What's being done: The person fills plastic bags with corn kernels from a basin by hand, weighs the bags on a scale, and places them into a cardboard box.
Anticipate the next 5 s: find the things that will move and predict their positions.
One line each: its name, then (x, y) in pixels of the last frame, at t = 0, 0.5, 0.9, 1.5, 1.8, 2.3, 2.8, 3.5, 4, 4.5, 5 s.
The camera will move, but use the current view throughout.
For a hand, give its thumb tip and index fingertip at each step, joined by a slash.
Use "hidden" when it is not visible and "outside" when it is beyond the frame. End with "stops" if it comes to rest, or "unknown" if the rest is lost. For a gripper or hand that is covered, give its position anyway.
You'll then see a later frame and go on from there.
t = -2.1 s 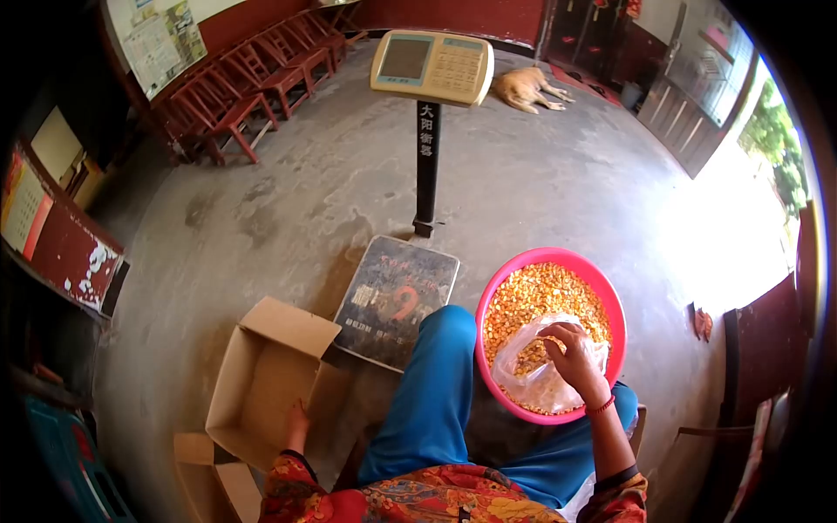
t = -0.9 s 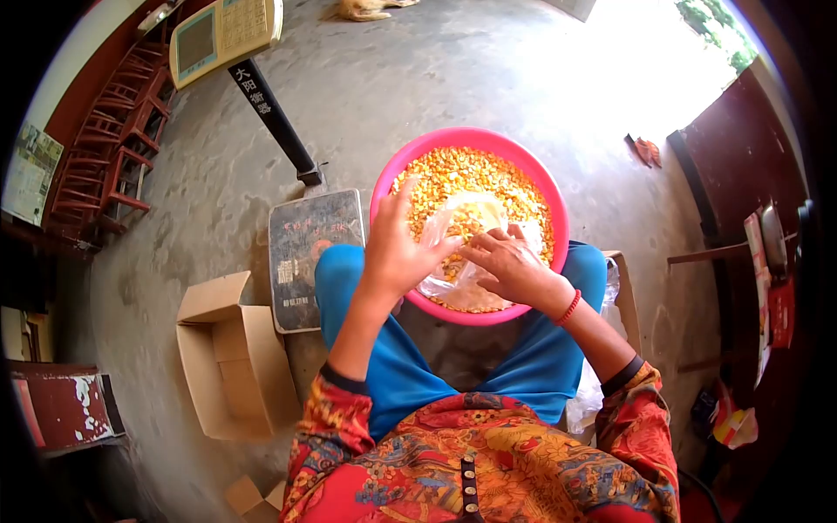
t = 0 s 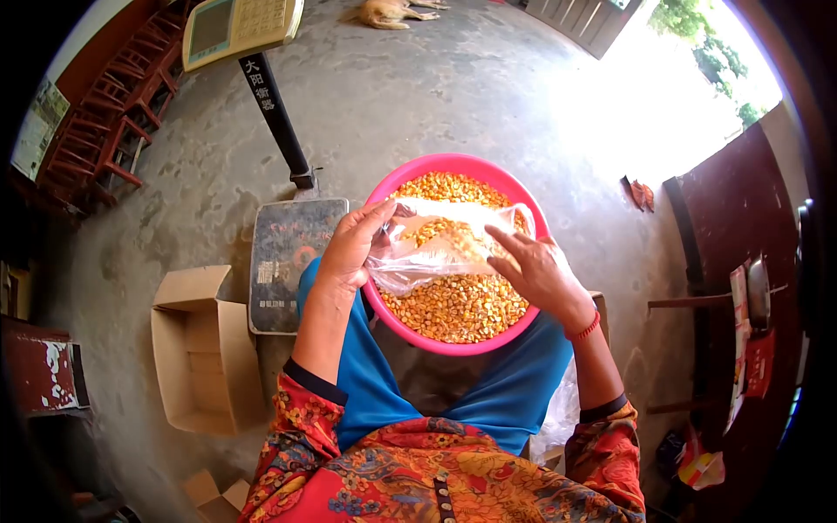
clear plastic bag with corn kernels: (445, 243) (446, 230) (442, 222) (447, 222) (432, 237) (434, 225) (435, 229) (438, 224) (430, 217) stops
left hand: (390, 205)/(404, 211) (384, 209)/(392, 200) (395, 237)/(400, 198) (389, 245)/(392, 192) (395, 261)/(403, 202) (381, 246)/(396, 205) (403, 223)/(392, 209) (401, 223)/(403, 216) (369, 199)/(389, 203) stops
right hand: (498, 261)/(497, 234) (458, 296)/(452, 290) (458, 257)/(457, 246) (518, 228)/(514, 241) (455, 176)/(448, 187) (465, 198)/(468, 177) (466, 209)/(456, 171) (486, 181)/(479, 183) (495, 226)/(500, 215) (507, 219)/(501, 218) (529, 191)/(516, 194)

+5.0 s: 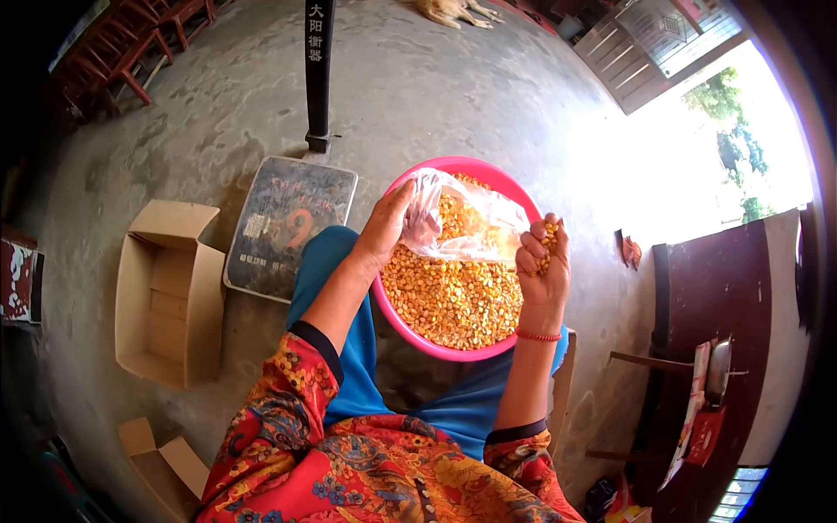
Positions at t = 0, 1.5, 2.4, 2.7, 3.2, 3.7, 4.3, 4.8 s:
clear plastic bag with corn kernels: (464, 220) (483, 220) (479, 218) (469, 221) (464, 222) (479, 220) (479, 223) (475, 218)
left hand: (410, 182)/(432, 189) (446, 227)/(454, 204) (454, 238)/(461, 198) (452, 251)/(466, 206) (452, 238)/(449, 177) (448, 226)/(434, 167) (453, 240)/(450, 182) (453, 241)/(455, 184)
right hand: (565, 222)/(554, 221) (449, 292)/(438, 287) (507, 250)/(498, 262) (526, 190)/(513, 198) (491, 209)/(483, 201) (530, 252)/(533, 239) (515, 242)/(504, 243) (562, 230)/(549, 222)

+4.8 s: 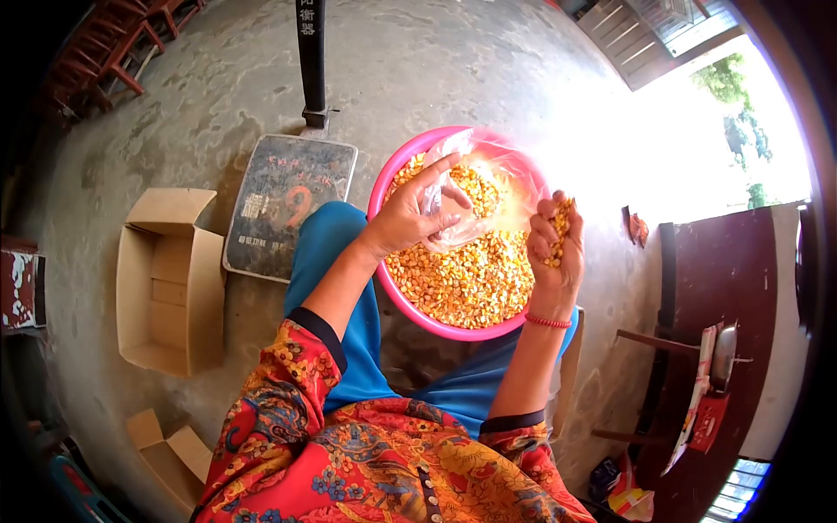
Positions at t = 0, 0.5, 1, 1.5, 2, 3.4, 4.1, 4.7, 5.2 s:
left hand: (459, 215)/(460, 154) (457, 221)/(460, 155) (449, 203)/(448, 147) (443, 196)/(437, 142) (431, 185)/(456, 172) (440, 190)/(449, 166) (451, 204)/(458, 160) (436, 179)/(430, 142) (426, 169)/(430, 168)
right hand: (574, 204)/(561, 196) (503, 165)/(491, 158) (516, 188)/(506, 180) (580, 195)/(551, 178) (557, 160)/(552, 142) (446, 263)/(449, 258) (518, 144)/(505, 152) (495, 234)/(493, 238) (479, 244)/(486, 227)

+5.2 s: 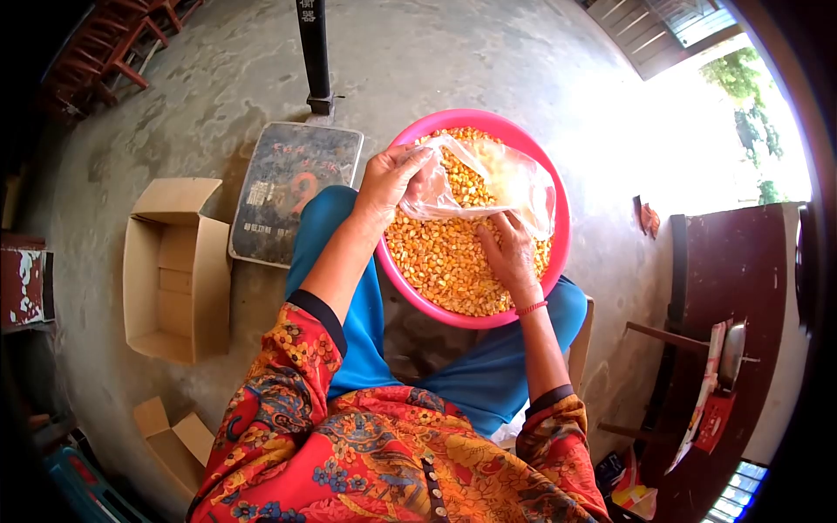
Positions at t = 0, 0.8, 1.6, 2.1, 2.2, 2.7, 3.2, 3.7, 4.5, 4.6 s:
clear plastic bag with corn kernels: (476, 180) (471, 181) (468, 173) (479, 178) (477, 175) (478, 149) (328, 103) (289, 171) (285, 182) (285, 182)
left hand: (427, 151)/(432, 150) (437, 155)/(458, 162) (420, 161)/(421, 168) (427, 161)/(442, 160) (459, 154)/(475, 141) (549, 51)/(555, 62) outside (270, 152)/(268, 145) (275, 241)/(277, 252) (268, 232)/(269, 243)
right hand: (483, 229)/(491, 211) (526, 163)/(508, 175) (521, 126)/(513, 132) (556, 171)/(571, 152) (552, 193)/(551, 183) (579, 146)/(589, 111) (565, 239)/(561, 236) (552, 255)/(547, 253) stops

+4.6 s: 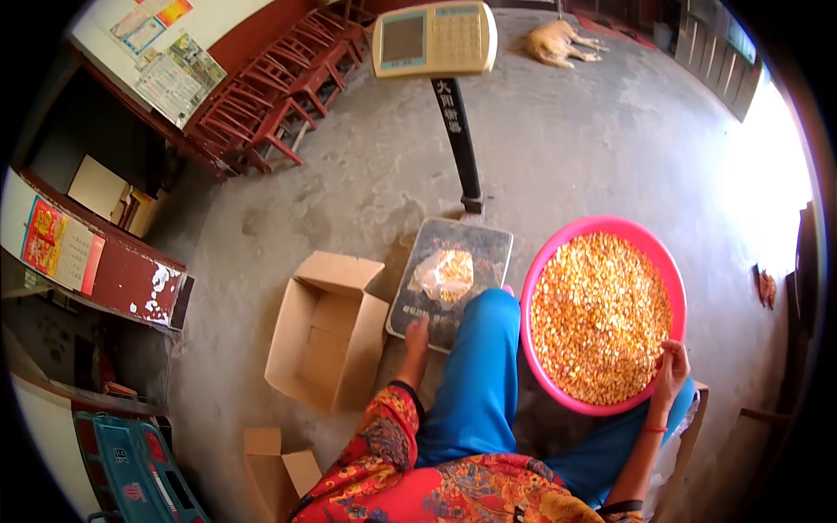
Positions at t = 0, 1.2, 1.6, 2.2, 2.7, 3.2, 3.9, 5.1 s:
clear plastic bag with corn kernels: (445, 275) (484, 227) (626, 263) (608, 266) (589, 283) (600, 278) (612, 285) (599, 278)
left hand: (426, 316)/(425, 326) (446, 161)/(458, 155) (633, 188)/(636, 176) (595, 220)/(600, 203) (557, 276)/(560, 260) (596, 262)/(599, 245) (599, 283)/(606, 279) (578, 247)/(584, 211)
right hand: (668, 348)/(664, 347) (624, 291)/(627, 277) (595, 303)/(601, 284) (621, 296)/(621, 287) (647, 282)/(637, 286) (647, 282)/(636, 284) (681, 268)/(672, 268) (609, 251)/(603, 245)

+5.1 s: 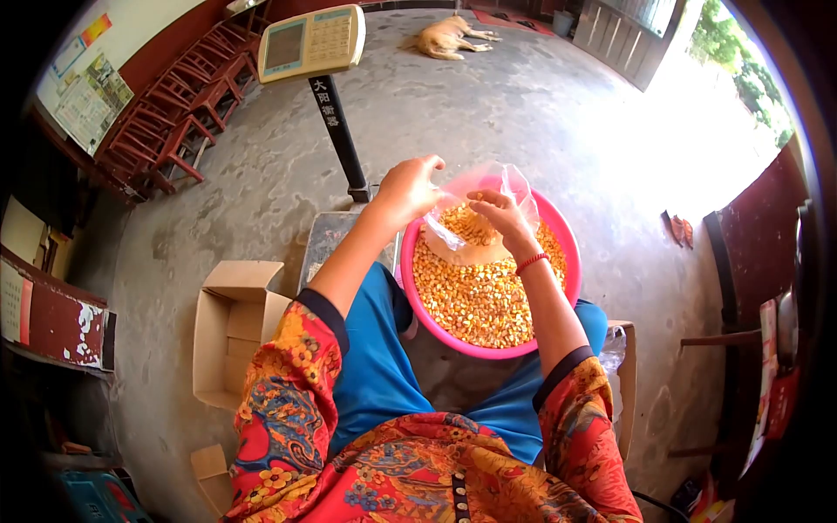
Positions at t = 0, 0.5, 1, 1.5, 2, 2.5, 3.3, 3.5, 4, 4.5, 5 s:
clear plastic bag with corn kernels: (468, 225) (468, 230) (482, 234) (492, 234) (485, 232) (475, 236) (468, 235) (476, 228) (493, 229) (487, 223) (504, 207)
left hand: (436, 197)/(439, 166) (424, 247)/(426, 248) (415, 238)/(431, 223) (420, 241)/(435, 224) (424, 231)/(435, 213) (419, 232)/(429, 214) (431, 222)/(434, 193) (441, 222)/(446, 193) (466, 225)/(466, 197) (496, 226)/(476, 204) (499, 145)/(504, 144)
right hand: (476, 202)/(471, 198) (494, 212)/(494, 213) (555, 218)/(538, 208) (519, 251)/(523, 236) (521, 237)/(514, 241) (531, 227)/(523, 232) (466, 210)/(467, 211) (477, 203)/(474, 202) (504, 187)/(499, 183) (548, 188)/(540, 187) (543, 250)/(538, 245)

